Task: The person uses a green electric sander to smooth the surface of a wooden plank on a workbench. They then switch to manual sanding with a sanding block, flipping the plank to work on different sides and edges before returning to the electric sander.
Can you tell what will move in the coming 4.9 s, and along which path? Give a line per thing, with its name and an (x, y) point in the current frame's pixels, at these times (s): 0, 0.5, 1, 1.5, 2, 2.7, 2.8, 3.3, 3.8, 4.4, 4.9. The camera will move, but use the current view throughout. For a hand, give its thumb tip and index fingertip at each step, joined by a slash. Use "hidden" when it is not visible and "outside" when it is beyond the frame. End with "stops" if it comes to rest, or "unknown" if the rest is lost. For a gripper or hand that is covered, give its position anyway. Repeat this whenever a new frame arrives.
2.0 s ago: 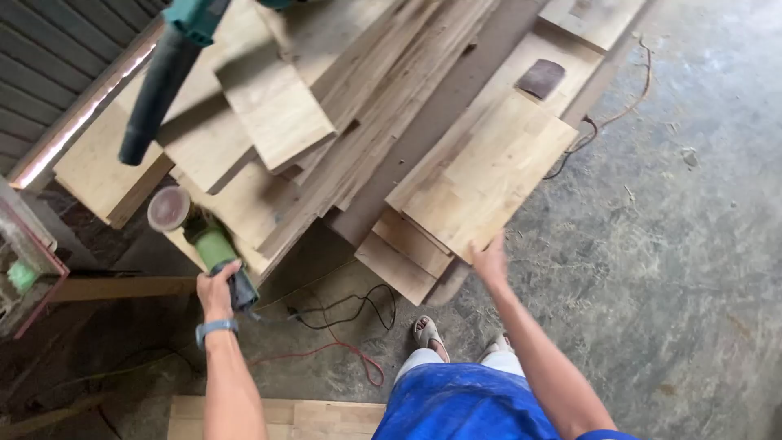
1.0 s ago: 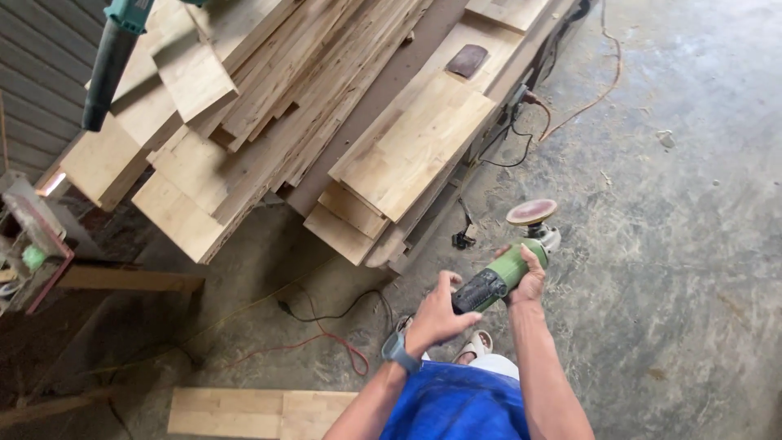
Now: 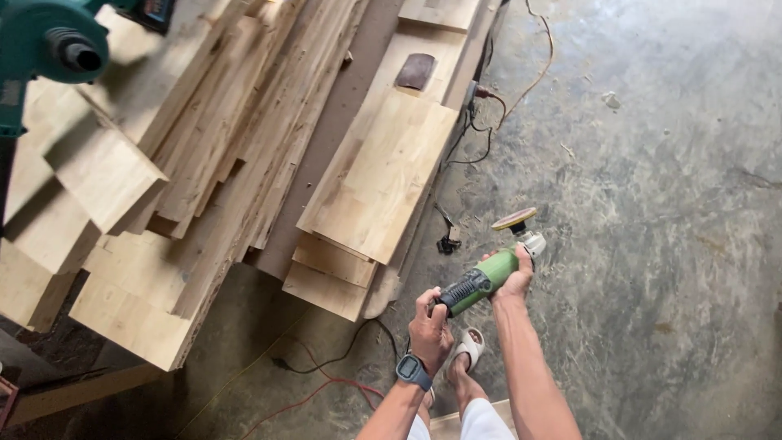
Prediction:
green electric sander: (496, 269) (480, 294) (430, 320) (418, 317) (459, 330) (486, 346) (483, 346) (473, 347) (442, 340) (421, 329) (416, 324)
short wooden plank: (386, 175) (386, 175) (388, 167) (395, 172) (405, 173) (350, 165) (362, 165) (376, 153) (392, 160) (389, 172) (393, 170)
left hand: (436, 320)/(445, 310) (382, 268)/(383, 263) (362, 206)/(330, 189) (358, 196)/(337, 187) (423, 235)/(380, 199) (304, 219)/(307, 201) (316, 220)/(318, 203) (335, 195)/(318, 178) (349, 194)/(333, 184) (354, 192)/(340, 179) (357, 190)/(342, 176)
right hand: (520, 247)/(502, 252) (489, 265)/(486, 270) (429, 288)/(438, 290) (418, 285)/(431, 286) (470, 304)/(467, 303) (497, 319)/(495, 319) (494, 321)/(494, 319) (481, 316)/(489, 321) (444, 308)/(456, 308) (422, 298)/(436, 297) (413, 293)/(431, 290)

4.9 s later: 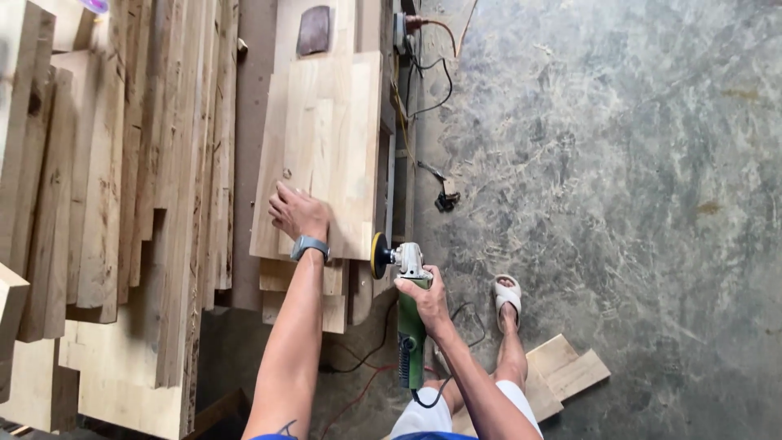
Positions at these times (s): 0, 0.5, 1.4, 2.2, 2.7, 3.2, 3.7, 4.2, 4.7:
green electric sander: (412, 310) (413, 266) (417, 147) (415, 152) (414, 226) (415, 305) (413, 271) (416, 185) (418, 121)
short wooden plank: (330, 155) (330, 160) (330, 168) (329, 168) (328, 161) (328, 152) (328, 158) (332, 168) (334, 172)
right hand: (396, 281)/(419, 268) (398, 239)/(420, 229) (399, 121)/(421, 118) (405, 122)/(424, 120) (402, 203)/(420, 195) (397, 284)/(420, 267) (397, 249)/(421, 234) (398, 163)/(421, 155) (400, 96)/(424, 91)

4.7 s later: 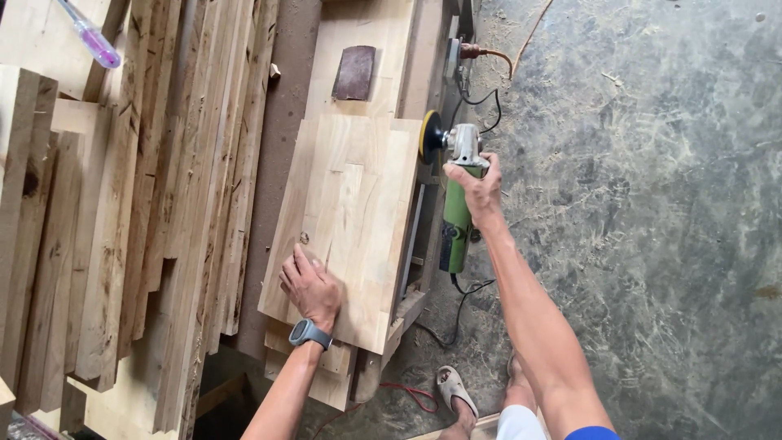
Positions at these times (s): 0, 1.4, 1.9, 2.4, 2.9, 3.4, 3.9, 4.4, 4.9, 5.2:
green electric sander: (458, 193) (424, 408) (424, 359) (445, 258) (458, 185) (451, 247) (427, 363) (421, 401) (429, 344) (435, 298)
short wooden plank: (356, 229) (350, 191) (350, 199) (355, 221) (355, 228) (355, 219) (351, 196) (350, 189) (351, 197) (346, 201)
left hand: (315, 264)/(297, 246) (313, 247)/(295, 234) (314, 251)/(295, 237) (314, 260)/(297, 243) (314, 263)/(296, 245) (313, 260)/(296, 242) (314, 253)/(296, 238) (312, 247)/(295, 234) (312, 252)/(295, 237) (308, 255)/(292, 239)
right hand: (442, 164)/(471, 156) (409, 384)/(436, 358) (409, 336)/(439, 316) (428, 236)/(456, 222) (441, 158)/(471, 148) (438, 223)/(462, 210) (410, 342)/(435, 322) (406, 377)/(436, 356) (407, 326)/(438, 305) (415, 279)/(446, 263)

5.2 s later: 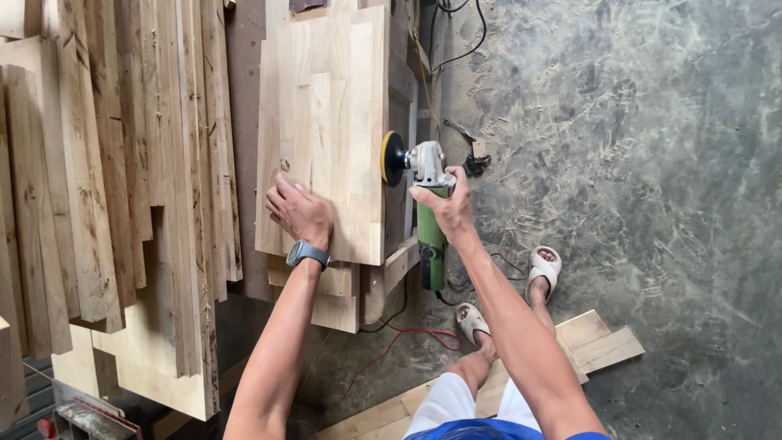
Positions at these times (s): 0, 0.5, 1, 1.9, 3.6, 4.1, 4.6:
green electric sander: (430, 210) (434, 133) (478, 95) (424, 252) (148, 374) (130, 388) (143, 387)
short wooden plank: (331, 137) (337, 160) (348, 155) (348, 133) (348, 133) (348, 133) hidden
left hand: (297, 188)/(279, 175) (300, 193)/(280, 178) (304, 184)/(299, 178) (420, 360)/(397, 331) (177, 373)/(162, 389) (177, 381)/(152, 404) (319, 315)/(271, 304)
right hand: (407, 192)/(438, 175) (413, 106)/(444, 92) (476, 38)/(485, 52) (418, 178)/(430, 185) unknown

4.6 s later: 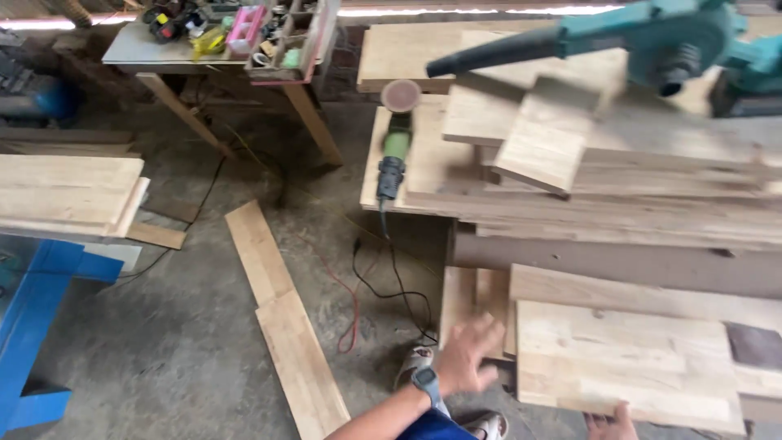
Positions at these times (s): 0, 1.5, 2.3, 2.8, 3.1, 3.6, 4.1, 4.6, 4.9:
short wooden plank: hidden (674, 371) (727, 402) (753, 368) (728, 370) (719, 367) (729, 359) (717, 344) (714, 323)
dark brown sandpaper piece: (754, 346) (744, 340) (692, 295) outside (740, 265) (736, 271) (764, 273) (781, 326) (754, 347)
left hand: (488, 366)/(498, 324) (653, 357)/(610, 315) (704, 386)/(689, 357) (723, 350)/(705, 306) (713, 348)/(687, 292) (698, 346)/(676, 287) (718, 345)/(708, 288) (677, 327)/(673, 276) (719, 311)/(764, 285)

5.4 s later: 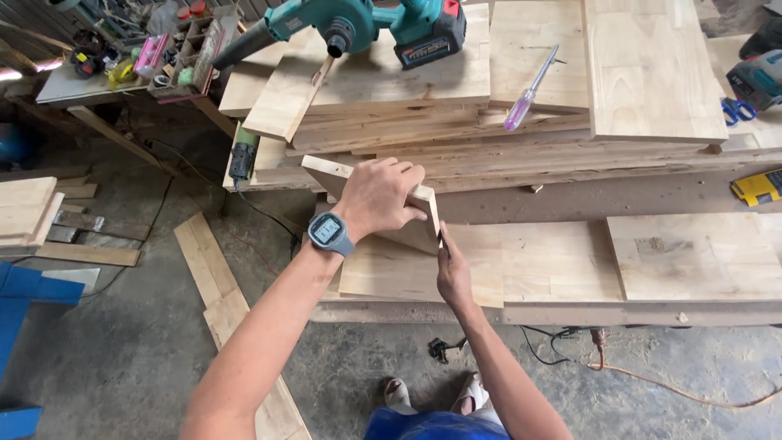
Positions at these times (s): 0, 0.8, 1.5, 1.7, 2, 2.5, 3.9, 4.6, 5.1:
short wooden plank: (393, 224) (397, 215) (394, 207) (394, 210) (386, 220) (338, 212) (397, 220) (367, 198) (364, 209)
dark brown sandpaper piece: (441, 241) (448, 197) (447, 227) (450, 179) (446, 252) (425, 231) (447, 173) (452, 169) (452, 201)
left hand: (420, 218)/(412, 189) (439, 207)/(433, 176) (443, 196)/(433, 176) (453, 184)/(440, 172) (431, 229)/(421, 197) (359, 230)/(322, 213) (447, 219)/(429, 181) (418, 198)/(424, 180) (416, 209)/(426, 196)
right hand: (443, 243)/(440, 214) (449, 215)/(443, 178) (445, 226)/(441, 206) (455, 196)/(451, 162) (446, 251)/(440, 237) (421, 253)/(416, 224) (449, 211)/(453, 174) (427, 197)/(459, 165) (431, 220)/(462, 193)

